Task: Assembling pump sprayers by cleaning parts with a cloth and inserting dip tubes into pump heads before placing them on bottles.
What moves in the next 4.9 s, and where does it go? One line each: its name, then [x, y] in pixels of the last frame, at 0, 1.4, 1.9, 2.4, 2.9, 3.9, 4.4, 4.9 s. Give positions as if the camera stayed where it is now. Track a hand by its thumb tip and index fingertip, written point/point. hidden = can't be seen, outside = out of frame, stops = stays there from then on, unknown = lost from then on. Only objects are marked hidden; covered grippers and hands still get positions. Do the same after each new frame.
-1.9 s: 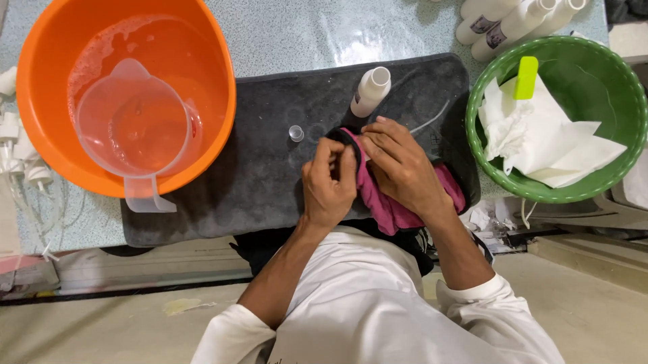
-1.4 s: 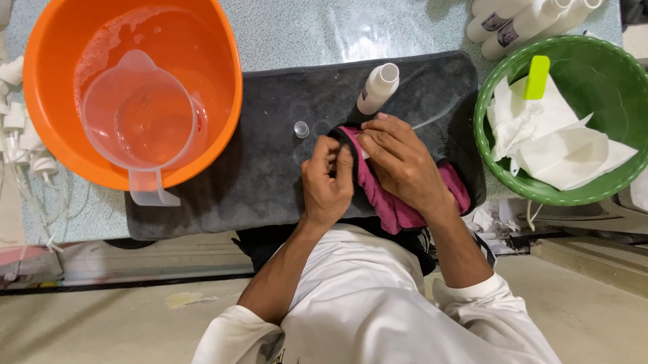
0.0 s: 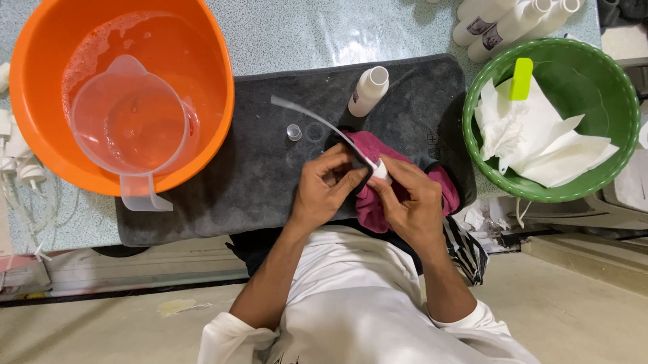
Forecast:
white spray pump with dip tube: [382, 170] [344, 138] [331, 125] stops
small clear plastic cap: [294, 132] [294, 132] [294, 132] [321, 143] [353, 155] [349, 168] [346, 162] [353, 166]
pink and dark gray cloth: [380, 187] [354, 196] [342, 196] [343, 204] [353, 199] [351, 205] stops
left hand: [371, 168]/[372, 168] [303, 184]/[312, 184] [297, 193]/[306, 203] [308, 188]/[305, 182] [313, 172]/[318, 182] [339, 197]/[349, 181] [342, 174]/[340, 175] [330, 177]/[345, 159]
right hand: [367, 177]/[372, 156] [339, 142]/[346, 122] [327, 138]/[342, 115] [292, 140]/[281, 129] [352, 157]/[354, 140] [340, 174]/[351, 159] [342, 166]/[339, 148] [340, 176]/[349, 152]

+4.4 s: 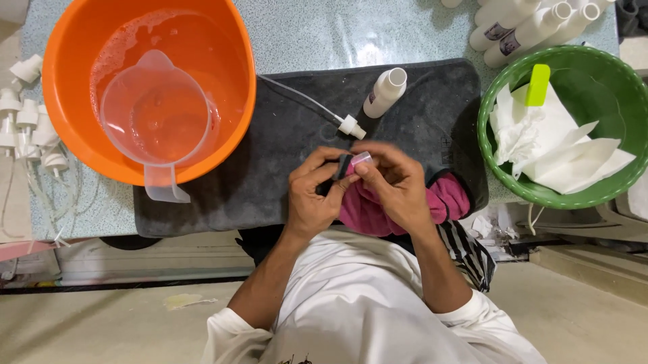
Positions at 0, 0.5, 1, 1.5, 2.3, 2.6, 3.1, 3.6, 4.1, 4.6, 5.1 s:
small clear plastic cap: [361, 161] [368, 165] [352, 173] [380, 160] [376, 167] [370, 170] [376, 171] [377, 170] [360, 155] [312, 127] [314, 129]
left hand: [358, 173]/[356, 173] [347, 174]/[363, 157] [339, 165]/[361, 147] [317, 165]/[336, 170] [363, 195]/[337, 146] [359, 194]/[334, 133] [365, 192]/[345, 149] [365, 186]/[357, 149] [332, 200]/[317, 157] [322, 212]/[322, 210] [324, 194]/[325, 207]
right hand: [358, 164]/[356, 147] [355, 174]/[365, 151] [345, 178]/[349, 162] [376, 169]/[384, 145] [372, 170]/[375, 156] [365, 172]/[368, 159] [367, 176]/[371, 161] [372, 173]/[374, 162] [354, 163]/[364, 145] [314, 134]/[312, 119] [373, 131]/[433, 88]

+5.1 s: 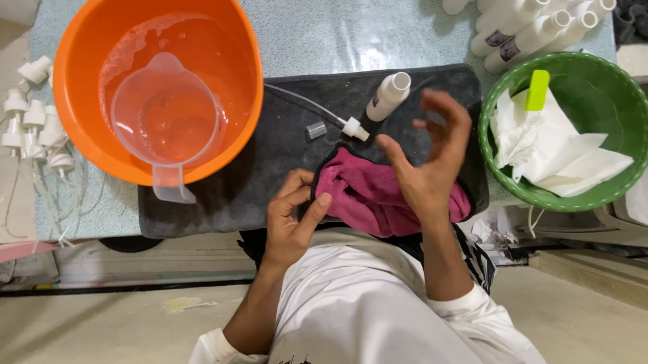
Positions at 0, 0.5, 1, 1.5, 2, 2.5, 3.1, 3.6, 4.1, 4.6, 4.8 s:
white bottle with purple label: [388, 97] [397, 110] [409, 176] [412, 195] [406, 194] [406, 189] [402, 171] [408, 194] [392, 167] [387, 165] [395, 171]
pink and dark gray cloth: [373, 196] [391, 199] [388, 193] [399, 177] [389, 169] [382, 165] [383, 180] [390, 173] [404, 177] [405, 160] [400, 163]
left hand: [328, 194]/[329, 208] [351, 186]/[357, 180] [373, 182]/[377, 172] [398, 160]/[420, 156] [385, 154]/[407, 145] [373, 148]/[387, 144] [369, 154]/[383, 146] [397, 159]/[403, 149] [369, 154]/[383, 135] [354, 148]/[359, 132] [344, 143]/[378, 135]
right hand: [377, 133]/[435, 91] [385, 120]/[407, 93] [423, 167]/[395, 163] [413, 177]/[392, 192] [413, 178]/[387, 200] [418, 169]/[386, 183] [381, 175]/[412, 162] [412, 169]/[399, 193] [418, 167]/[407, 160] [388, 182]/[401, 163] [405, 186]/[413, 168]

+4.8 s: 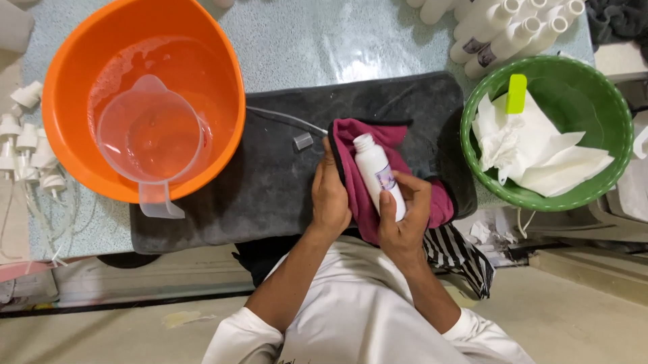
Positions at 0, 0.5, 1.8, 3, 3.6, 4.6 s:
white bottle with purple label: [379, 178] [392, 191] [403, 193] [377, 179] [383, 184] [392, 185]
pink and dark gray cloth: [383, 170] [372, 192] [371, 198] [346, 205] [353, 199] [359, 192]
left hand: [327, 152]/[360, 143] [360, 147]/[379, 166] [373, 160]/[369, 156] [340, 154]/[336, 162] [351, 154]/[346, 159] [334, 166]/[343, 154]
right hand: [388, 192]/[396, 174] [417, 186]/[396, 179] [404, 203]/[419, 187] [375, 196]/[388, 169] [369, 201]/[387, 162] [415, 175]/[375, 190]

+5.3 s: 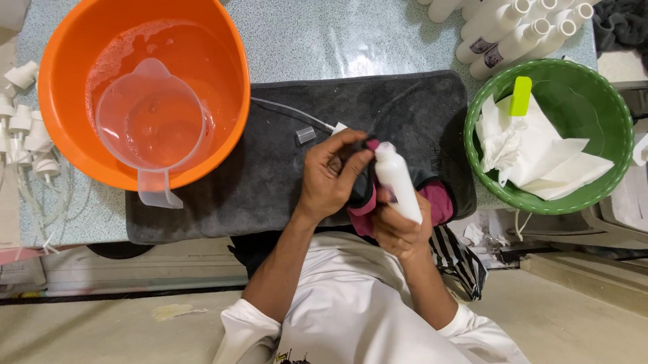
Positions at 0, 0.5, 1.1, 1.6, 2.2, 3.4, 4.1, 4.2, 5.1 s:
white bottle with purple label: [398, 185] [402, 179] [396, 162] [388, 153] [394, 149] [398, 155] [415, 150] [417, 147] [420, 146]
pink and dark gray cloth: [367, 192] [364, 184] [366, 186] [378, 195] [388, 180] [382, 192] [394, 191] [395, 188] [397, 194]
left hand: [369, 152]/[369, 140] [334, 154]/[345, 144] [346, 166]/[347, 142] [378, 161]/[388, 156] [378, 171]/[376, 132] [401, 182]/[391, 134] [409, 177]/[389, 145] [409, 177]/[390, 144] [400, 173]/[395, 140]
right hand: [406, 184]/[387, 196] [426, 175]/[377, 177] [384, 175]/[406, 148] [402, 175]/[398, 146] [403, 179]/[399, 145] [388, 152]/[373, 127] [409, 136]/[386, 127] [409, 131]/[391, 121] [413, 143]/[411, 120]

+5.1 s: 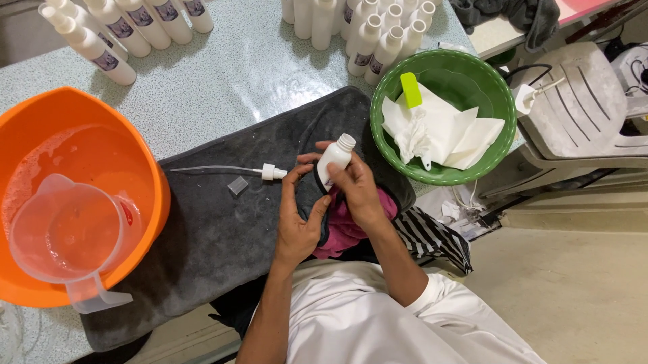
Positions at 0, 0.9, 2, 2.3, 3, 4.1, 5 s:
white bottle with purple label: [332, 165] [345, 166] [343, 175] [331, 176] [329, 161] [324, 158] [316, 160]
pink and dark gray cloth: [329, 214] [331, 218] [323, 212] [323, 208] [342, 192] [337, 200] [304, 199]
left hand: [325, 195]/[309, 167] [323, 189]/[310, 172] [303, 210]/[297, 188] [303, 214]/[312, 183] [347, 213]/[351, 182] [329, 191]/[310, 153] [321, 220]/[314, 183]
right hand: [323, 165]/[317, 145] [327, 172]/[342, 149] [335, 194]/[346, 161] [350, 185]/[336, 161] [367, 192]/[336, 167] [359, 186]/[334, 161] [355, 176]/[319, 158]

